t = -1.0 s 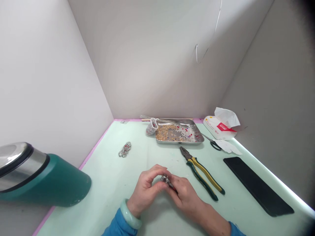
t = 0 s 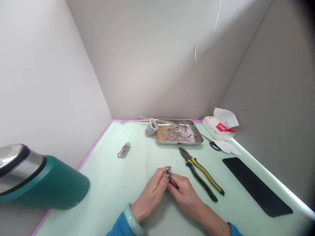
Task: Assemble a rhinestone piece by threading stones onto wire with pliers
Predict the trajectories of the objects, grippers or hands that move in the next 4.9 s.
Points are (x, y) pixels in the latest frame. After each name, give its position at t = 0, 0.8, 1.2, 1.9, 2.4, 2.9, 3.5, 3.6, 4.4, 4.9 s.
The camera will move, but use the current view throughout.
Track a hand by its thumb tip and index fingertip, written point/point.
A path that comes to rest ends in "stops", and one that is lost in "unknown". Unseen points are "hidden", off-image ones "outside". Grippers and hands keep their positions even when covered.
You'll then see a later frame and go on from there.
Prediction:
small black-handled pliers with red trim: (173, 183) (173, 179) (171, 186) (163, 186) (167, 183) (168, 182) (168, 181) (169, 181) (170, 186) (171, 185)
silver wire rhinestone piece: (167, 172) (170, 168) (164, 174) (157, 173) (160, 170) (161, 169) (160, 168) (161, 169) (165, 181) (166, 178)
left hand: (166, 176)/(173, 169) (166, 175)/(170, 175) (168, 177)/(170, 169) (163, 176)/(161, 169) (160, 173)/(165, 165) (161, 171)/(167, 166) (160, 170)/(166, 165) (159, 170)/(166, 165) (167, 185)/(173, 171) (165, 180)/(172, 173)
right hand: (165, 181)/(168, 190) (165, 179)/(168, 193) (163, 182)/(165, 190) (158, 188)/(158, 194) (163, 185)/(164, 193) (164, 184)/(165, 190) (164, 184)/(164, 189) (165, 183)/(163, 185) (165, 187)/(161, 188) (165, 186)/(165, 191)

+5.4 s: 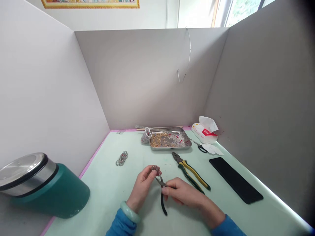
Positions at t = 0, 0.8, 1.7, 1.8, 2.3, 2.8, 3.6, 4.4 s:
small black-handled pliers with red trim: (163, 190) (171, 191) (171, 191) (171, 191) (167, 189) (172, 183) (158, 183) (160, 178)
silver wire rhinestone piece: (156, 169) (159, 175) (161, 176) (161, 176) (158, 173) (156, 171) (150, 167) (155, 169)
left hand: (156, 170)/(159, 170) (159, 173)/(160, 176) (160, 172)/(161, 177) (160, 173)/(161, 177) (158, 171)/(161, 175) (156, 170)/(156, 169) (149, 166)/(149, 167) (156, 171)/(151, 161)
right hand: (164, 189)/(167, 199) (224, 173)/(231, 164) (223, 175)/(231, 166) (216, 172)/(221, 164) (167, 201)/(165, 187) (174, 189)/(167, 176) (157, 175)/(154, 182) (159, 179)/(156, 180)

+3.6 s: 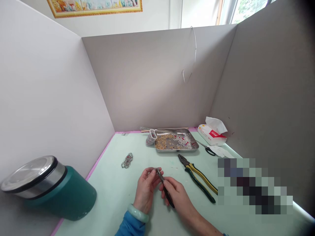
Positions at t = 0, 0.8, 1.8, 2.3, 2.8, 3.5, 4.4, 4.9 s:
small black-handled pliers with red trim: (165, 187) (167, 182) (171, 185) (171, 186) (168, 183) (169, 183) (166, 183) (162, 177)
silver wire rhinestone piece: (157, 170) (161, 173) (163, 176) (163, 178) (163, 180) (165, 177) (162, 169) (153, 164)
left hand: (155, 169)/(155, 171) (162, 175)/(158, 165) (162, 178)/(156, 167) (163, 179)/(158, 170) (162, 180)/(160, 170) (168, 181)/(170, 176) (164, 172)/(164, 171) (156, 167)/(154, 161)
right hand: (163, 179)/(160, 186) (166, 184)/(163, 185) (168, 187)/(164, 186) (168, 186)/(166, 186) (171, 187)/(164, 182) (170, 189)/(165, 185) (202, 171)/(199, 165) (166, 189)/(158, 177)

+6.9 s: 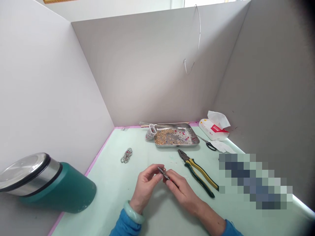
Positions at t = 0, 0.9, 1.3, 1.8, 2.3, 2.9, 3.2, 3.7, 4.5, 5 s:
small black-handled pliers with red trim: (166, 176) (168, 181) (167, 181) (169, 184) (168, 181) (167, 185) (163, 189) (166, 181) (168, 181) (169, 186)
silver wire rhinestone piece: (160, 170) (161, 171) (161, 172) (163, 178) (162, 175) (163, 173) (161, 174) (161, 173) (163, 175) (163, 180)
left hand: (162, 174)/(163, 167) (162, 173)/(163, 169) (162, 174)/(163, 169) (165, 180)/(168, 172) (162, 175)/(169, 173) (164, 175)/(167, 171) (164, 179)/(166, 174) (164, 177)/(164, 171) (165, 180)/(166, 174) (170, 183)/(172, 176)
right hand: (167, 180)/(162, 182) (166, 184)/(162, 183) (167, 183)/(163, 184) (166, 186)/(165, 191) (165, 183)/(164, 189) (164, 186)/(173, 196) (163, 187)/(160, 194) (165, 182)/(165, 190) (168, 183)/(167, 188) (167, 187)/(166, 192)

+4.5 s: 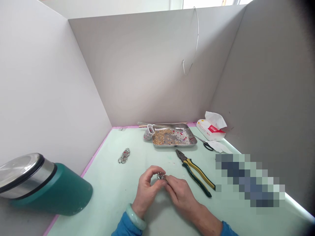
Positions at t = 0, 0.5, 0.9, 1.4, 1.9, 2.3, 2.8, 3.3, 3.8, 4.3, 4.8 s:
left hand: (163, 180)/(164, 175) (168, 184)/(170, 176) (162, 177)/(172, 178) (164, 174)/(168, 173) (163, 178)/(166, 171) (163, 177)/(163, 175) (164, 178)/(165, 170) (166, 180)/(166, 177) stops
right hand: (165, 183)/(164, 188) (165, 187)/(164, 193) (164, 187)/(164, 192) (163, 186)/(167, 195) (163, 184)/(167, 192) (163, 185)/(164, 191) (165, 185)/(165, 190) (165, 183)/(163, 187) (164, 184)/(165, 191) (165, 185)/(159, 186) (166, 185)/(163, 189)

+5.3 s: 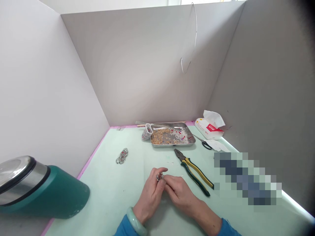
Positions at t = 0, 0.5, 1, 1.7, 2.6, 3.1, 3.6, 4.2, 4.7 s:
small black-handled pliers with red trim: (165, 183) (164, 186) (170, 190) stops
silver wire rhinestone piece: (159, 177) (161, 173) (168, 174) (169, 176) (170, 170) (164, 177) (163, 178) (163, 180) (172, 168)
left hand: (163, 177)/(168, 170) (163, 176)/(165, 171) (154, 169)/(153, 164) (158, 171)/(159, 167) (150, 164)/(161, 162) (144, 162)/(161, 159) (142, 162)/(162, 159) (140, 163)/(163, 160) (144, 161)/(159, 161)
right hand: (164, 183)/(164, 191) (161, 183)/(168, 192) (168, 177)/(168, 174) (166, 177)/(164, 174) (171, 171)/(170, 167) (163, 182)/(163, 175) (164, 180)/(166, 181) (164, 181)/(166, 183) (168, 172)/(169, 168)

